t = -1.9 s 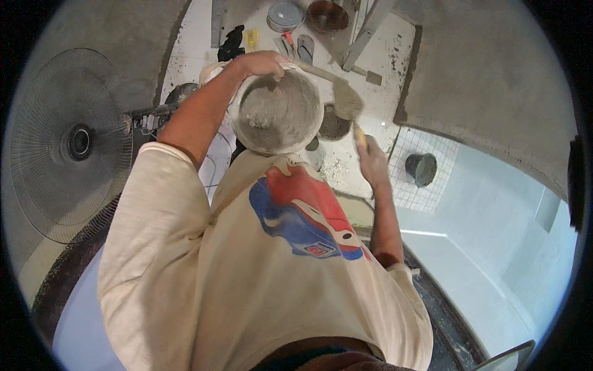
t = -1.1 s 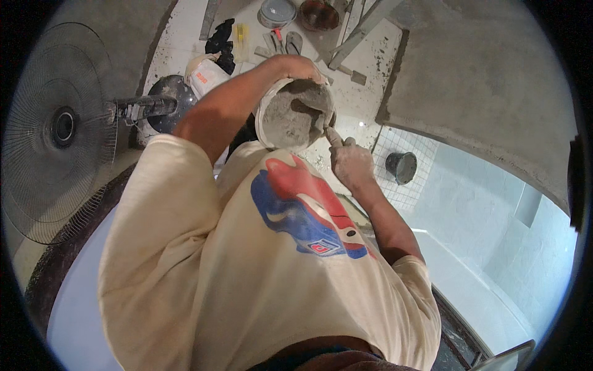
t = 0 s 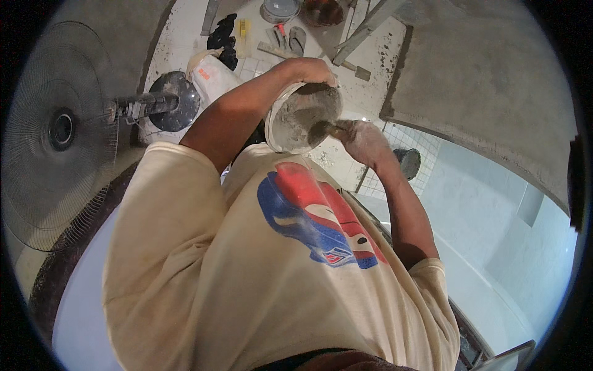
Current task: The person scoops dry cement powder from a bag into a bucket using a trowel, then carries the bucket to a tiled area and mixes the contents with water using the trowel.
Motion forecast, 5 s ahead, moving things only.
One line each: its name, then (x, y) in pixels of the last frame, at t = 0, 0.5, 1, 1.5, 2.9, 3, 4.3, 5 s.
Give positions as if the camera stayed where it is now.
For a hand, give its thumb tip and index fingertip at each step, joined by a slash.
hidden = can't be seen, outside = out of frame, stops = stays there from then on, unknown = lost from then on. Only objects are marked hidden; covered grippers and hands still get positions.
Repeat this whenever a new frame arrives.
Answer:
cement-coated pale plastic bucket: (303, 116) (304, 114) (303, 113) (291, 106) (292, 106) (288, 101) (283, 102) (274, 95)
wooden-handled trowel: (324, 130) (313, 138) (316, 120) (297, 143) (315, 125) (309, 123) (313, 121) (274, 124)
left hand: (334, 86)/(328, 83) (332, 84)/(332, 81) (328, 81)/(326, 79) (312, 68)/(311, 65) (308, 68)/(308, 69) (304, 64)/(303, 65) (305, 62)/(299, 60) (297, 50)/(279, 53)
right hand: (340, 131)/(346, 139) (330, 148)/(327, 142) (334, 155)/(338, 133) (324, 180)/(319, 153) (337, 138)/(337, 134) (328, 141)/(328, 133) (332, 128)/(334, 122) (299, 148)/(300, 133)

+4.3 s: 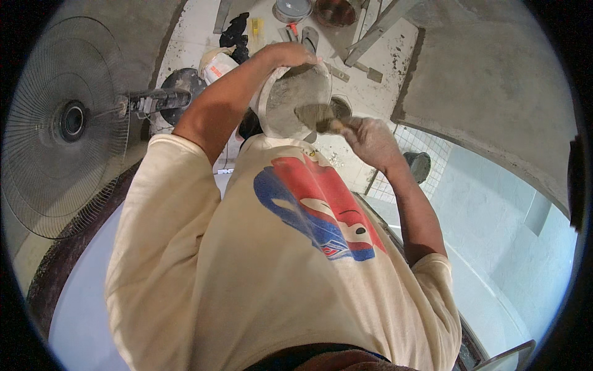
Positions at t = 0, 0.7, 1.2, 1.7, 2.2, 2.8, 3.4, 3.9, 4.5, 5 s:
cement-coated pale plastic bucket: (295, 101) (286, 94) (287, 84) (275, 85) (284, 92) (282, 96) (284, 97) (285, 93) (283, 98) (288, 103)
wooden-handled trowel: (324, 121) (285, 122) (308, 113) (333, 101) (343, 80) (332, 92) (343, 90) (342, 99) (304, 97) (323, 85)
left hand: (318, 63)/(312, 61) (310, 50)/(293, 52) (254, 84)/(256, 65) (237, 75)/(247, 64) (260, 69)/(274, 61) (254, 68)/(268, 61) (263, 69)/(279, 61) (265, 63)/(277, 61) (305, 54)/(298, 55) (308, 58)/(303, 58)
right hand: (343, 128)/(345, 123) (309, 147)/(311, 132) (337, 136)/(341, 114) (331, 126)/(334, 127) (345, 114)/(348, 114) (332, 125)/(334, 123) (343, 122)/(345, 124) (339, 130)/(343, 130) (332, 130)/(318, 109) (344, 113)/(345, 96)

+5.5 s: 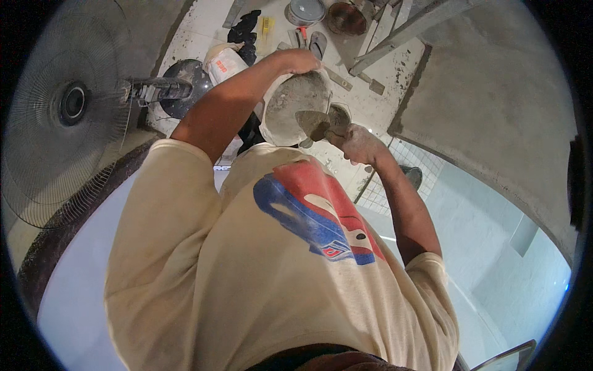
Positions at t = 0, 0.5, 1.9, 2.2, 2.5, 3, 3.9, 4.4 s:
cement-coated pale plastic bucket: (296, 107) (294, 107) (297, 102) (296, 106) (295, 103) (284, 104) (240, 109) (238, 106)
wooden-handled trowel: (321, 127) (307, 115) (303, 106) (302, 112) (299, 103) (299, 96) (253, 111) (233, 94)
left hand: (320, 68)/(314, 69) (316, 65)/(314, 65) (285, 80)/(295, 62) (284, 86)/(288, 67) (273, 89)/(281, 69) (256, 86)/(274, 69) (247, 80)/(258, 74) (246, 69)/(247, 70)
right hand: (331, 143)/(332, 145) (328, 139)/(330, 135) (319, 120)/(319, 117) (312, 129)/(315, 123) (307, 135)/(308, 119) (303, 127)/(313, 119) (255, 131)/(262, 128) (237, 122)/(242, 115)

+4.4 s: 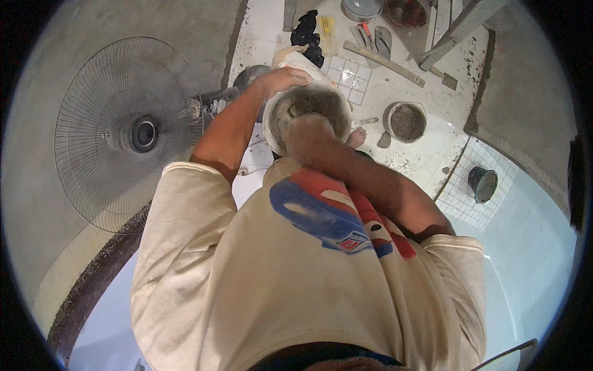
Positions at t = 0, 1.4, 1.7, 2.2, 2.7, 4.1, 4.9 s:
cement-coated pale plastic bucket: (307, 119) (331, 128) (333, 125) (334, 119) (308, 102) outside (374, 12)
wooden-handled trowel: (298, 111) (354, 127) (357, 117) (353, 127) (338, 105) (355, 5) (415, 50)
left hand: (309, 83)/(311, 83) (345, 85)/(338, 87) (345, 81)/(338, 78) (331, 91)/(333, 77) (292, 133)/(300, 120) (320, 52)/(325, 40) (338, 63)/(293, 4)
right hand: (306, 138)/(310, 131) (376, 149)/(368, 132) (377, 139)/(378, 128) (371, 149)/(379, 143) (371, 141)/(378, 135) (387, 79)/(403, 43) (433, 107)/(447, 82)

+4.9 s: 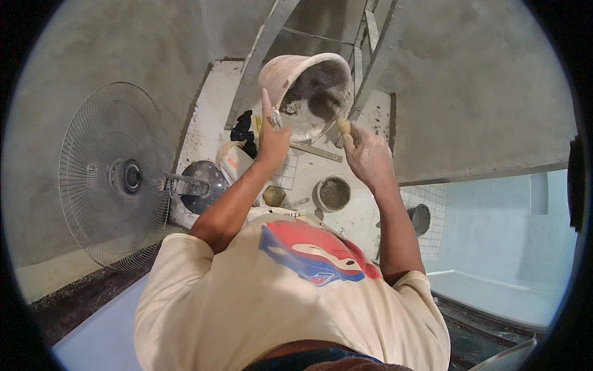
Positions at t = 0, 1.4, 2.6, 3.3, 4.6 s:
cement-coated pale plastic bucket: (308, 96) (315, 193) (282, 154) (250, 136) (267, 172)
wooden-handled trowel: (332, 109) (295, 212) (264, 188) (209, 135) (316, 159)
paper cement bag: (237, 161) (237, 161) (236, 136) (254, 138) hidden
left hand: (286, 133)/(261, 93) (256, 190)/(259, 191) (238, 155)/(235, 146) (256, 139)/(254, 134) (241, 181)/(242, 179)
right hand: (346, 135)/(351, 122) (313, 220)/(319, 213) (295, 180)/(293, 167) (247, 158)/(251, 144) (296, 172)/(297, 173)

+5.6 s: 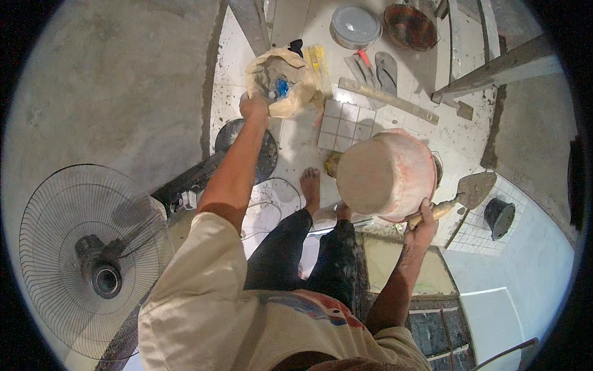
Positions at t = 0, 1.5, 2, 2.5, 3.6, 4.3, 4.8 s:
cement-coated pale plastic bucket: (387, 175) (431, 209) (449, 229) (441, 225) (438, 207) (417, 205) (436, 215)
wooden-handled trowel: (463, 197) (477, 241) (445, 296) (441, 273) (421, 271) (386, 300) (454, 281)
paper cement bag: (283, 85) (297, 96) stops
left hand: (260, 91)/(261, 90) (375, 243)/(389, 209) (395, 245)/(407, 197) (386, 249)/(397, 206) (369, 245)/(385, 203) (349, 236)/(364, 185) (371, 234)/(368, 157)
right hand: (425, 202)/(426, 201) (442, 276)/(443, 275) (452, 322)/(471, 305) (443, 302)/(454, 286) (413, 301)/(422, 289) (415, 323)/(421, 300) (444, 321)/(458, 296)

